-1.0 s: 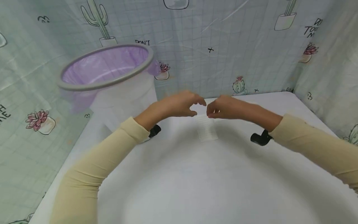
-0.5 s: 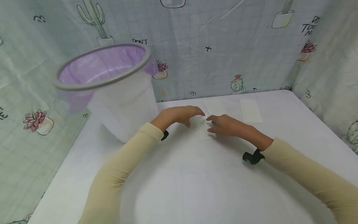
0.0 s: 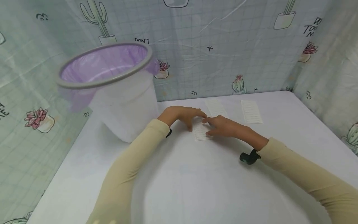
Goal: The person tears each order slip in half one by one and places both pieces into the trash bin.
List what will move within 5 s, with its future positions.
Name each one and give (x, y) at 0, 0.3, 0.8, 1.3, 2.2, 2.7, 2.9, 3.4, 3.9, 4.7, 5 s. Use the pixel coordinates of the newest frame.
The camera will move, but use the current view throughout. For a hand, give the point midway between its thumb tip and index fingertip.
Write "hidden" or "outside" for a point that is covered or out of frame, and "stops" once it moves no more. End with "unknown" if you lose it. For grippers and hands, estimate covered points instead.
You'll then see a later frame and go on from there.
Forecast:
left hand: (198, 125) (197, 125) (194, 128) (195, 127) (195, 134) (196, 130) (197, 125) (195, 122) (198, 125) stops
right hand: (204, 129) (203, 131) (206, 134) (208, 134) (209, 130) (208, 126) (208, 122) (205, 123) stops

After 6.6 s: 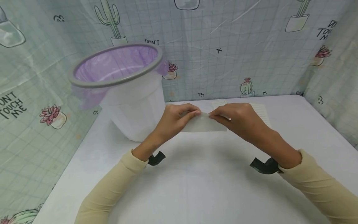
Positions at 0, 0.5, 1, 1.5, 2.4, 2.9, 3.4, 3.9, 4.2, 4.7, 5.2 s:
white lined order slip: (205, 123) (206, 121) (190, 113) (185, 114) (178, 113) (175, 113) (171, 111) (167, 109) (165, 108) (163, 108) (159, 105)
torn half of white order slip: hidden hidden (214, 122) (213, 123) (220, 119) (218, 120) (216, 118) (215, 118) (215, 117) (208, 116) (203, 116)
left hand: (199, 115) (201, 112) (193, 104) (186, 101) (180, 101) (177, 100) (173, 99) (169, 97) (168, 96) (165, 95) (160, 92)
right hand: (212, 119) (213, 117) (213, 115) (215, 115) (217, 113) (216, 113) (213, 112) (212, 111) (212, 111) (206, 110) (201, 110)

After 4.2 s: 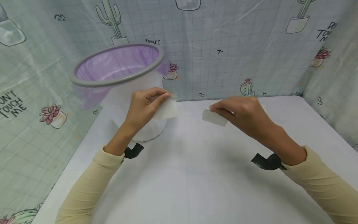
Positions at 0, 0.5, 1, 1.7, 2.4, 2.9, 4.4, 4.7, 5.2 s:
white lined order slip: (166, 108) (163, 108) (159, 105) (155, 101) (149, 97) (142, 88) (125, 77) (116, 75) (105, 72)
torn half of white order slip: (215, 117) (209, 117) (204, 116) (202, 115) (201, 112) (199, 109) (191, 101) (190, 100) (186, 96)
left hand: (169, 96) (165, 95) (161, 92) (158, 89) (152, 83) (145, 73) (129, 61) (119, 57) (107, 54)
right hand: (213, 111) (207, 111) (201, 110) (199, 111) (198, 107) (194, 104) (186, 95) (185, 94) (180, 89)

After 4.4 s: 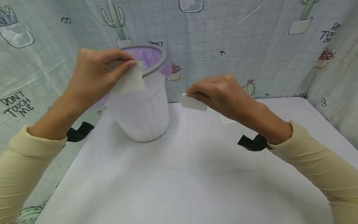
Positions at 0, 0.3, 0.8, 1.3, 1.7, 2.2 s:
white lined order slip: (129, 79) (120, 76) (109, 74) (100, 79) (100, 75) (102, 64)
torn half of white order slip: (194, 103) (192, 101) (188, 97) (185, 95) (182, 90) (170, 70)
left hand: (133, 63) (124, 59) (112, 56) (102, 62) (104, 60) (108, 52)
right hand: (189, 96) (187, 95) (183, 90) (179, 88) (176, 83) (162, 60)

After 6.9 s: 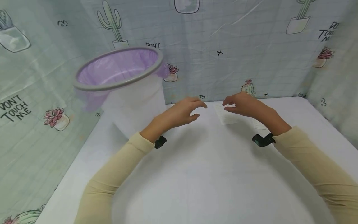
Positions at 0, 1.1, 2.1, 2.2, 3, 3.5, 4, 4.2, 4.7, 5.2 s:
white lined order slip: (226, 114) (226, 114) (221, 114) (220, 115) (218, 117) (215, 141) (211, 137) (210, 145) (211, 148) (208, 140)

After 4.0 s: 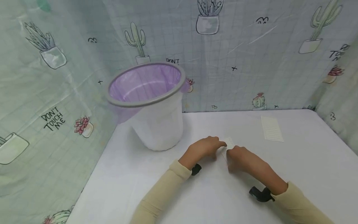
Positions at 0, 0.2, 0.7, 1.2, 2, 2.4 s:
white lined order slip: (227, 146) (225, 154) (227, 157) (226, 151) (218, 152) (213, 153)
left hand: (219, 153) (223, 155) (221, 159) (221, 152) (213, 148) (211, 148)
right hand: (230, 166) (230, 165) (229, 160) (228, 151) (225, 150) (219, 149)

